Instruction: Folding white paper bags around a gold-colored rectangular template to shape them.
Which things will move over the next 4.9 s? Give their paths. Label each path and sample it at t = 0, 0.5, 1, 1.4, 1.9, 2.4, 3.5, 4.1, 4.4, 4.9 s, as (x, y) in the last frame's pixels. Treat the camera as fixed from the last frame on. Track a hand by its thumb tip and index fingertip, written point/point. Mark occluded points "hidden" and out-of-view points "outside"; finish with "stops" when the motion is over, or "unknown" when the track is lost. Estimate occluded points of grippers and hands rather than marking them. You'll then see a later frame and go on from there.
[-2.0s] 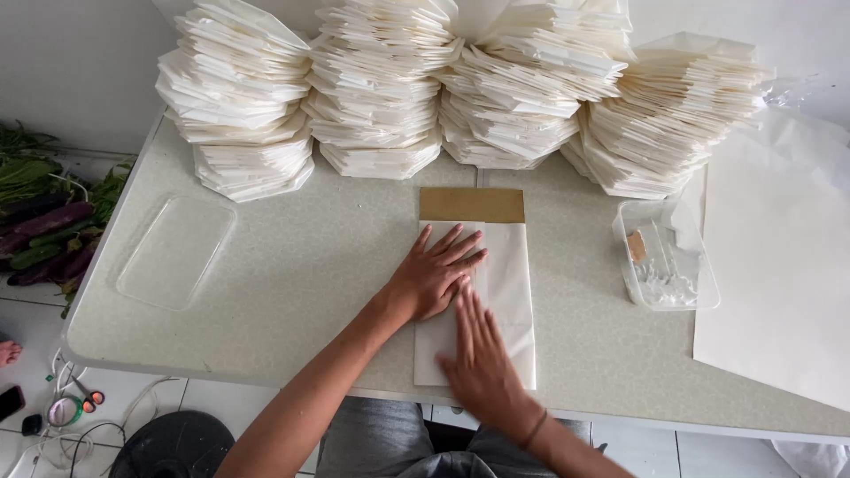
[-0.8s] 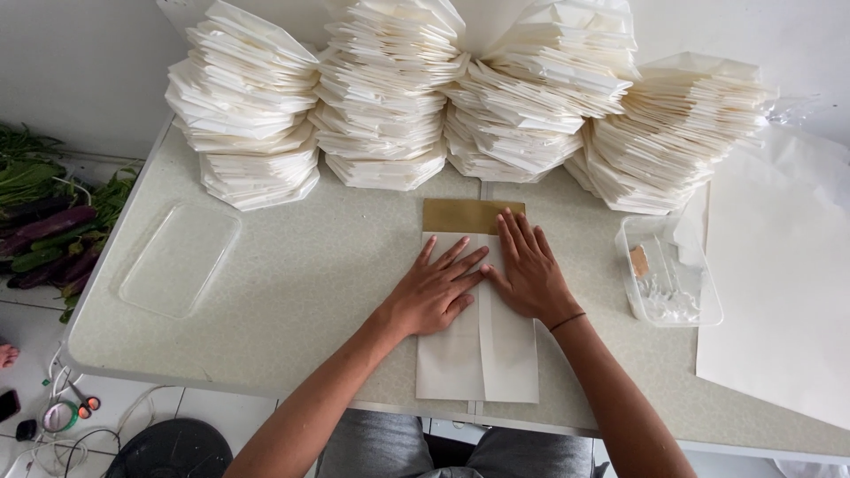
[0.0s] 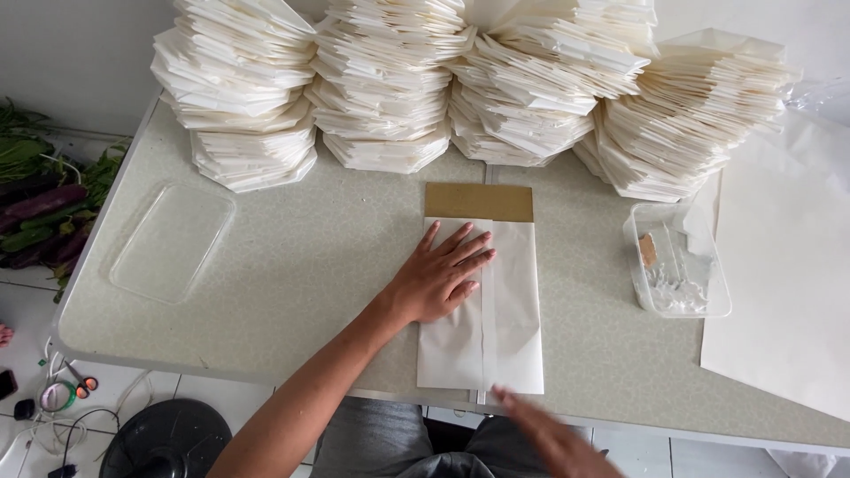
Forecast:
left hand: (475, 285)/(494, 251) (478, 287)/(494, 254) (451, 246)/(453, 204) (474, 262)/(469, 220) (487, 400)/(478, 342) (456, 340)/(458, 299) (462, 236)/(462, 196) stops
right hand: (517, 465)/(501, 401) (472, 300)/(489, 229) (461, 304)/(477, 228) (463, 297)/(470, 230) (471, 291)/(476, 228) (489, 314)/(507, 246) (640, 330)/(712, 303) (644, 306)/(671, 290) (642, 305)/(664, 293) (657, 306)/(670, 301)

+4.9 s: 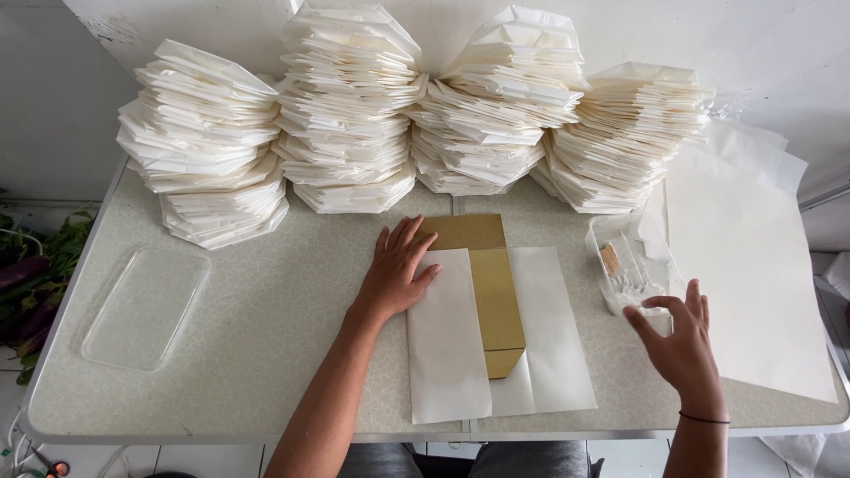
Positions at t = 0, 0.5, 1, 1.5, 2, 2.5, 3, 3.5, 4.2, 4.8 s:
right hand: (627, 313)/(639, 307) (628, 331)/(567, 310) (481, 280)/(464, 259) (482, 277)/(465, 262) (483, 274)/(461, 257) (490, 269)/(469, 256) (489, 271)/(465, 257) (490, 272)/(468, 263) (485, 274)/(466, 263) (483, 287)/(463, 284)

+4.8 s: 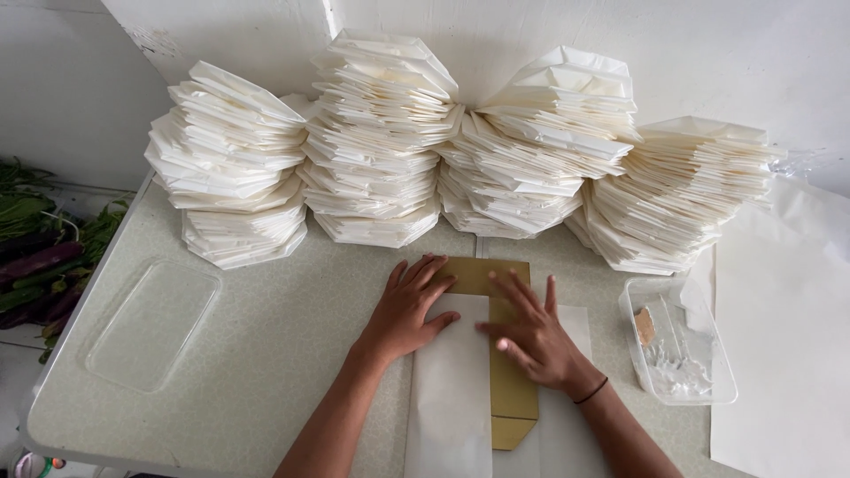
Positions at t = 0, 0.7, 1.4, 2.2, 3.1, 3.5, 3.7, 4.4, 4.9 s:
right hand: (497, 345)/(475, 334) (507, 357)/(479, 333) (500, 364)/(482, 358) (512, 347)/(483, 337) (676, 384)/(702, 336) (643, 399)/(663, 379) (643, 399)/(669, 375) (706, 402)/(678, 373) (526, 397)/(493, 367)

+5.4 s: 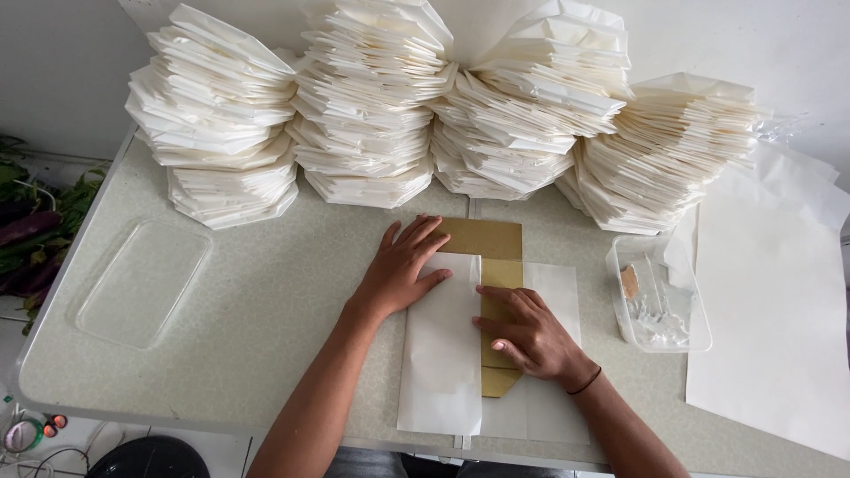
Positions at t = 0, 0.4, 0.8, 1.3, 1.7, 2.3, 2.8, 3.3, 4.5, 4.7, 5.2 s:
right hand: (496, 342)/(474, 325) (505, 358)/(472, 332) (493, 365)/(468, 355) (496, 373)/(468, 365) (496, 362)/(471, 357) (495, 393)/(470, 379) (497, 396)/(469, 381) (491, 399)/(466, 385) (493, 381)/(478, 377) (494, 409)/(475, 399) (491, 410)/(471, 399)

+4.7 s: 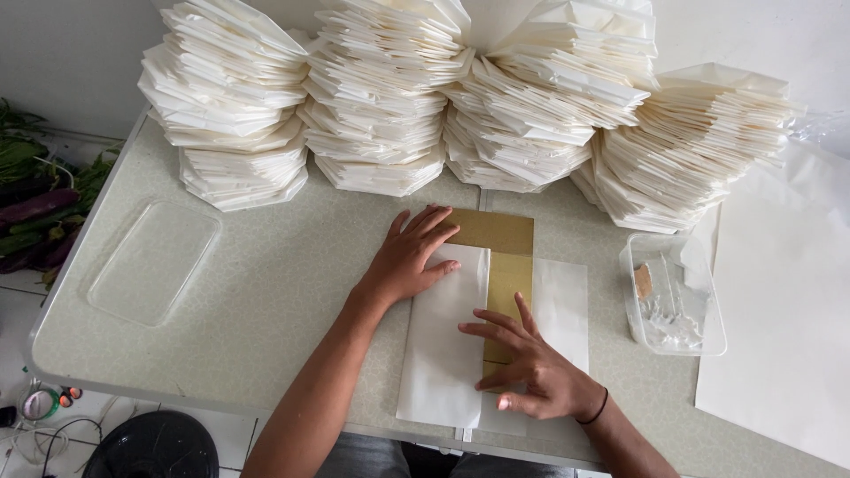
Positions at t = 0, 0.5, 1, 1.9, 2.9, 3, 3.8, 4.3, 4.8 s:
right hand: (496, 405)/(477, 393) (493, 405)/(474, 393) (521, 383)/(492, 369) (644, 342)/(684, 328) (644, 343)/(668, 329) (645, 343)/(674, 324) (497, 428)/(499, 386) (466, 425)/(472, 386) (475, 440)/(471, 391)

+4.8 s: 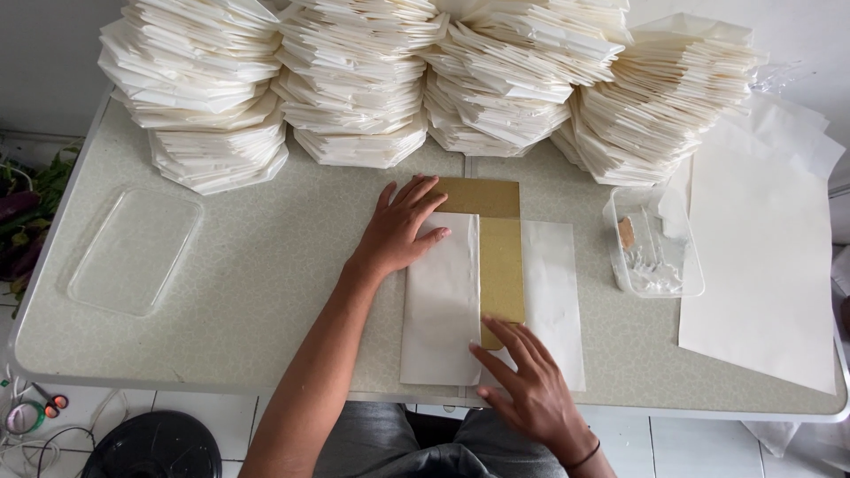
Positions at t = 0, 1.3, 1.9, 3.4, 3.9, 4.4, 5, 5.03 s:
right hand: (478, 391)/(470, 348) (502, 410)/(472, 373) (505, 397)/(477, 356) (598, 317)/(593, 288) (591, 314)/(585, 286) (533, 274)/(553, 230) (486, 258)/(511, 217) (483, 258)/(510, 217)

